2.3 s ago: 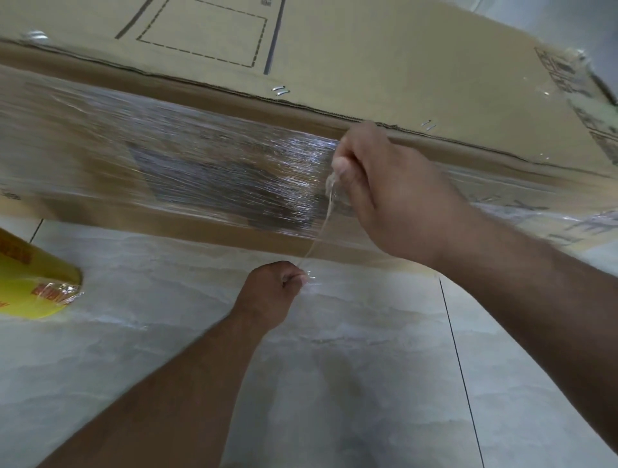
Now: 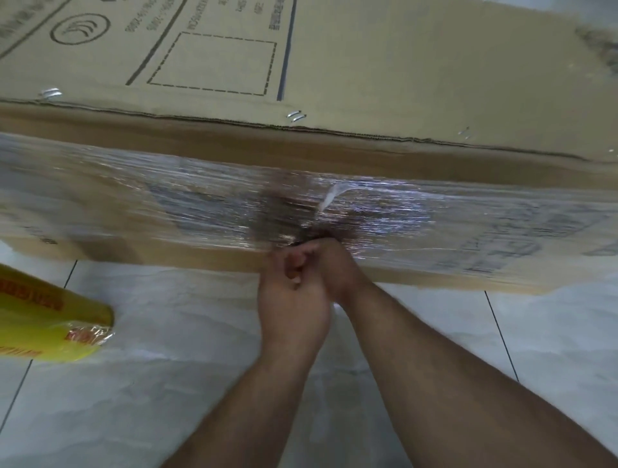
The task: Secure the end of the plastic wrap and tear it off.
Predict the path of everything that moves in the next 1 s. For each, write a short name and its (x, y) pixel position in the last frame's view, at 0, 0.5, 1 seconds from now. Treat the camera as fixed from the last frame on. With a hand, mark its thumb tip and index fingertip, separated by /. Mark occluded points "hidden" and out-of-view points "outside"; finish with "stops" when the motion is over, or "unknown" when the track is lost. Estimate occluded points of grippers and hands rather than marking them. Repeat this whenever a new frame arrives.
left hand: (302, 255)/(305, 248) (284, 171)/(307, 156) (328, 201)/(342, 208)
right hand: (303, 256)/(286, 259) (296, 273)/(290, 272) (302, 277)/(301, 289)

